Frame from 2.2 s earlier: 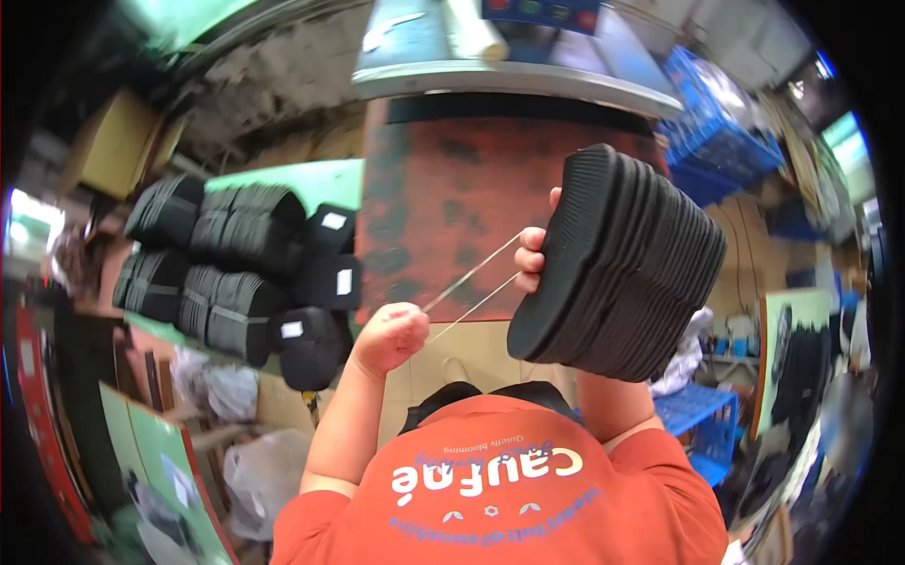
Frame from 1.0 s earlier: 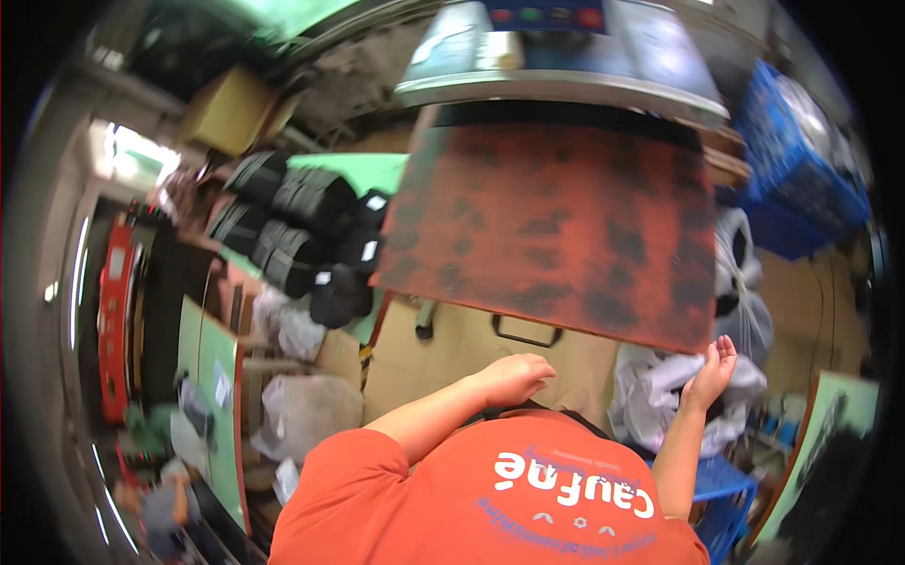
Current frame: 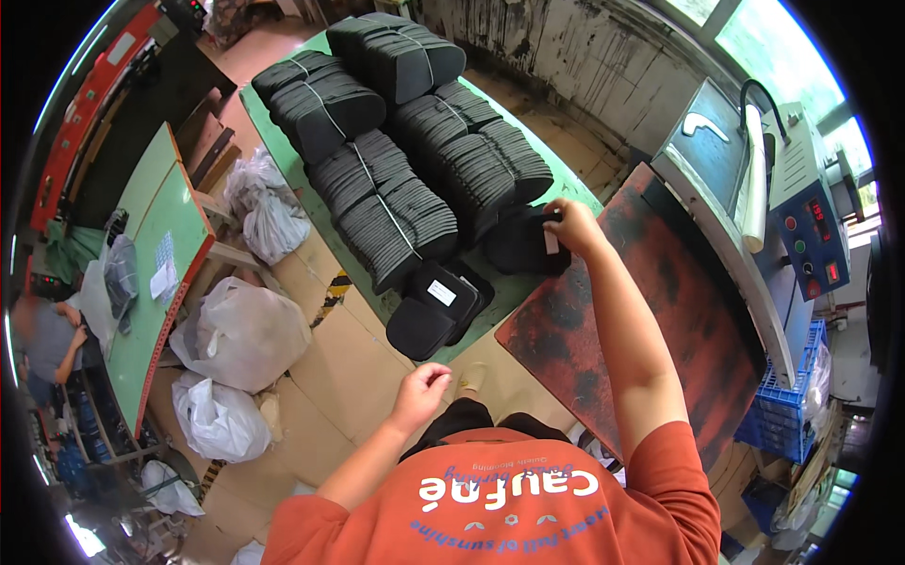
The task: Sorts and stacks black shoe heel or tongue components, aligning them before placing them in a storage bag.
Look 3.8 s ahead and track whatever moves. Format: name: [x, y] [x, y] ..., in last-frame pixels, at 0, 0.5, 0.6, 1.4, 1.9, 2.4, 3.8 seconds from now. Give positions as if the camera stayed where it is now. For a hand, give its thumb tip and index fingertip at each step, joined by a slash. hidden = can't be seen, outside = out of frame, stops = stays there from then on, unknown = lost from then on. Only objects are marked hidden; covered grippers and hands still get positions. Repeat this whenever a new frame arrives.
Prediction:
small stack of black shoe tongues: [526, 242] [520, 241] [521, 239] [605, 318] [645, 345] [701, 439] [713, 459]
left hand: [445, 378]/[449, 374] [541, 276]/[505, 266] [537, 277]/[501, 266] [585, 294]/[571, 276] [619, 356]/[627, 310] [681, 430]/[697, 406] [725, 348]/[724, 342]
right hand: [545, 232]/[547, 213] [523, 231]/[528, 226] [525, 226]/[529, 221] [606, 293]/[608, 257] [653, 362]/[645, 332] [701, 452]/[699, 419] [709, 471]/[708, 451]

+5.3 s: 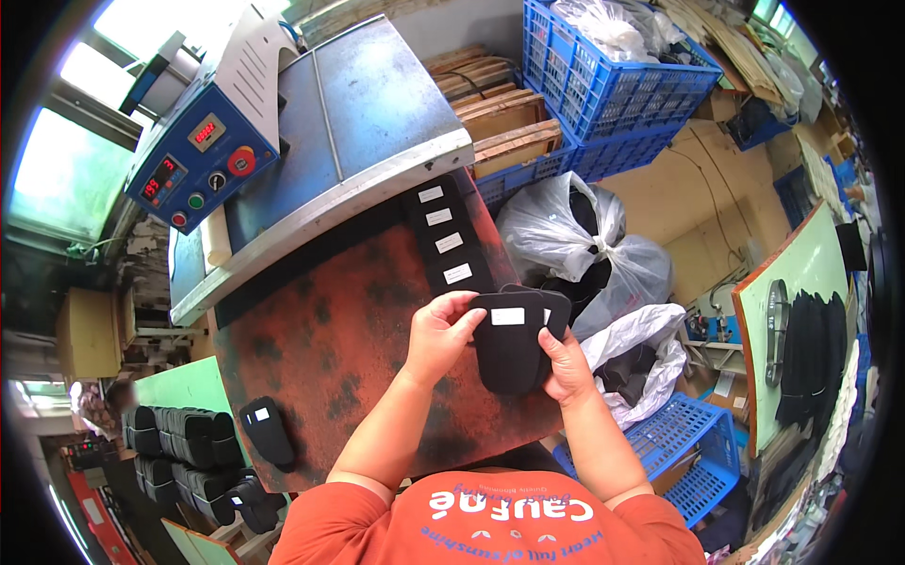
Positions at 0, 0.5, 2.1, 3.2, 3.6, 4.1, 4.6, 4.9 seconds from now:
small stack of black shoe tongues: [534, 333] [551, 345] [535, 335] hidden hidden hidden hidden hidden
small stack of black shoe tongues: [267, 431] [267, 431] [267, 431] [267, 431] [267, 431] [282, 428] [385, 409] [437, 415]
black shoe tongue with white label: [506, 342] [472, 306] stops
black shoe tongue with white label: hidden [510, 355] [486, 337] stops
black shoe tongue with white label: hidden hidden [400, 293] [353, 234] stops
left hand: [479, 314]/[475, 298] [479, 333]/[472, 315] [389, 300]/[390, 309] [365, 279]/[354, 266] [272, 376]/[256, 366] [281, 432]/[261, 419] [369, 406]/[332, 379] [423, 405]/[400, 378]
right hand: [547, 328]/[536, 311] [562, 335]/[549, 318] [575, 321]/[537, 307] [428, 312]/[431, 293] [379, 326]/[394, 279] [394, 313]/[408, 271] [410, 387]/[375, 383] [470, 406]/[427, 386]

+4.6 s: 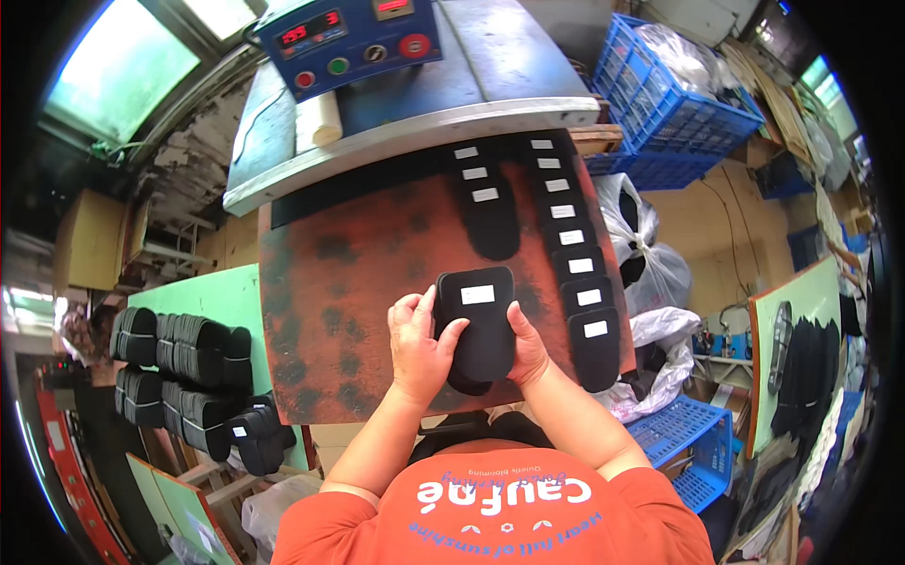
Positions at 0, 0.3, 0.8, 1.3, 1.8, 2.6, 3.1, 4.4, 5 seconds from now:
small stack of black shoe tongues: [477, 326] [534, 338] [550, 333] [564, 331] [549, 335] [580, 346] [584, 353] hidden hidden
black shoe tongue with white label: hidden hidden hidden [521, 268] [510, 235] stops
black shoe tongue with white label: hidden hidden hidden hidden hidden hidden [503, 303] [501, 279] [507, 293]
black shoe tongue with white label: hidden hidden hidden hidden hidden hidden hidden [511, 310] [517, 342]
black shoe tongue with white label: hidden hidden hidden hidden hidden hidden hidden [527, 360] [537, 376]
left hand: [456, 323]/[428, 285] [515, 328]/[500, 295] [531, 316]/[523, 295] [477, 257]/[478, 257] [519, 298]/[515, 283] [467, 254]/[457, 250] [478, 281]/[471, 272] [485, 292]/[467, 281] [495, 398]/[501, 400]
right hand: [514, 303]/[467, 300] [574, 326]/[525, 308] [558, 351]/[553, 283] [613, 313]/[573, 284] [577, 317]/[564, 289] [615, 326]/[581, 304] [600, 330]/[574, 319] [528, 368]/[546, 312] [540, 380]/[550, 360]

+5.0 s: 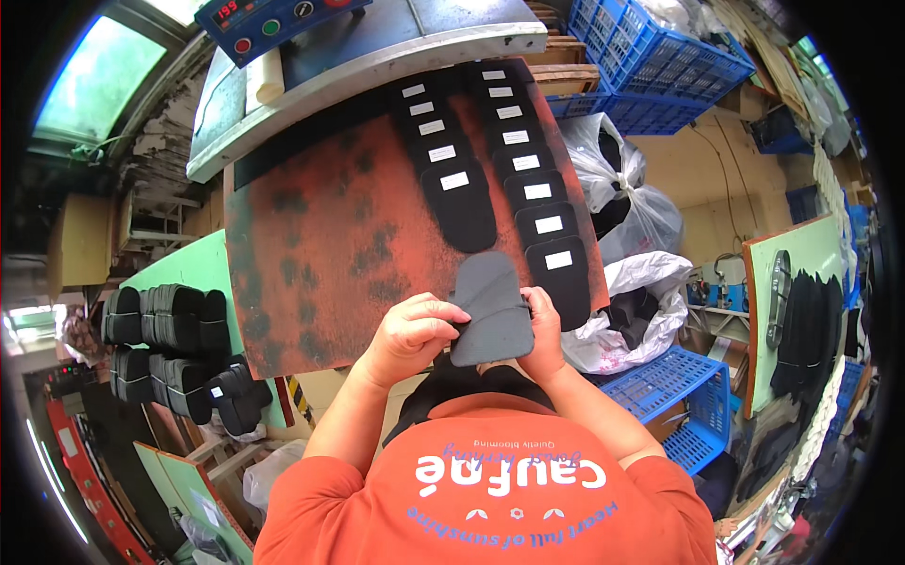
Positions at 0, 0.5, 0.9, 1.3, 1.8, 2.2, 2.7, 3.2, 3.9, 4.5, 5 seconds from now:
small stack of black shoe tongues: [236, 398] [236, 398] [236, 398] [236, 398] [236, 398] [236, 398] [236, 398] [236, 398] [234, 386] [282, 289] [368, 231]
black shoe tongue with white label: [474, 277] [479, 307] [491, 287] [475, 275] [477, 244] [477, 244] [477, 244] hidden hidden hidden hidden
black shoe tongue with white label: [491, 311] [497, 355] [505, 344] [515, 340] [496, 312] [493, 293] stops
left hand: [447, 336]/[449, 337] [441, 237]/[436, 234] [444, 230]/[437, 228] [453, 250]/[449, 239] [474, 287]/[470, 275] [468, 266]/[460, 255] [465, 258]/[447, 253] [434, 277]/[413, 277] [251, 413]/[220, 400] [276, 313]/[261, 300] [352, 231]/[345, 220]
right hand: [503, 319]/[511, 296] [504, 344]/[501, 325] [514, 329]/[510, 309] [525, 324]/[521, 305] [508, 310]/[518, 278] [513, 345]/[525, 305] [494, 333]/[499, 293] [500, 344]/[495, 307] [430, 357]/[405, 333] [296, 285]/[298, 257] [378, 242]/[396, 210]

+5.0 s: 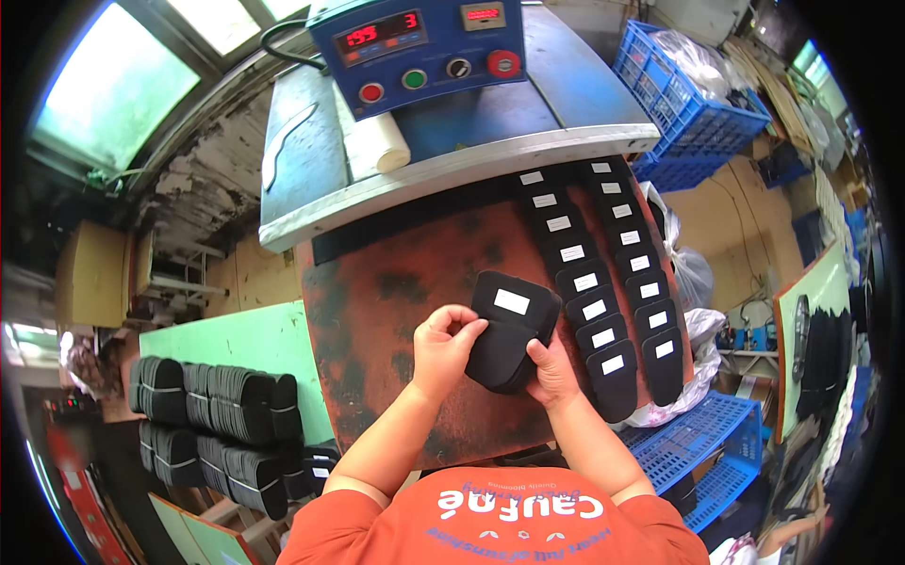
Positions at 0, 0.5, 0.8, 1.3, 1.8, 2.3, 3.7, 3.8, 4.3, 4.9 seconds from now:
small stack of black shoe tongues: [509, 332] [525, 357] [526, 363] [524, 343] [523, 373] [566, 366] [594, 380] [604, 378] [614, 390] [607, 391]
black shoe tongue with white label: hidden hidden hidden [509, 350] [479, 251] [477, 232] stops
black shoe tongue with white label: hidden hidden hidden hidden hidden hidden [530, 376] [516, 366] [514, 347] [514, 347]
left hand: [480, 326]/[472, 315] [452, 220]/[440, 215] [456, 245]/[444, 239] [482, 330]/[479, 317] [443, 234]/[434, 225] [467, 254]/[455, 235] [505, 356]/[496, 341] [492, 352]/[485, 338] [502, 379]/[492, 361] [510, 404]/[497, 390]
right hand: [530, 347]/[524, 306] [549, 370]/[520, 334] [552, 372]/[522, 336] [538, 344]/[533, 319] [549, 374]/[534, 342] [590, 364]/[569, 342] [609, 371]/[605, 345] [630, 370]/[621, 345] [641, 371]/[618, 358] [633, 372]/[623, 355]

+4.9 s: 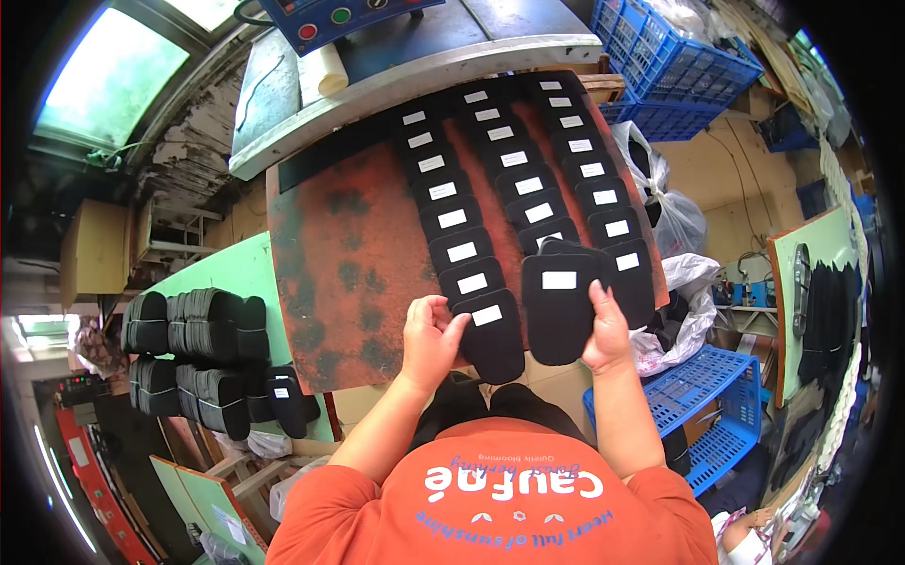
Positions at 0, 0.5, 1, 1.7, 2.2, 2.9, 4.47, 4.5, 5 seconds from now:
small stack of black shoe tongues: [561, 304] [472, 246] [441, 202] [420, 228] [427, 255] hidden hidden hidden hidden
small stack of black shoe tongues: [290, 400] [290, 400] [290, 400] [290, 400] [290, 400] [290, 400] [430, 317] [448, 308] [460, 319]
black shoe tongue with white label: hidden [367, 175] [357, 147] stops
black shoe tongue with white label: hidden hidden [368, 184] [359, 167] stops
black shoe tongue with white label: hidden hidden hidden hidden hidden hidden [427, 332] [421, 324] [402, 289]
left hand: [461, 318]/[447, 303] [357, 175]/[357, 178] [357, 183]/[350, 179] [379, 212]/[371, 199] [397, 246]/[390, 230] [298, 400]/[271, 396] [398, 322]/[386, 322] [397, 318]/[388, 318] [374, 285]/[358, 273]
right hand: [592, 284]/[579, 266] [517, 221]/[477, 211] [479, 182]/[454, 177] [448, 203]/[441, 196] [442, 236]/[442, 227] [414, 346]/[407, 317] [460, 327]/[442, 298] [467, 324]/[450, 296] [494, 314]/[487, 285]

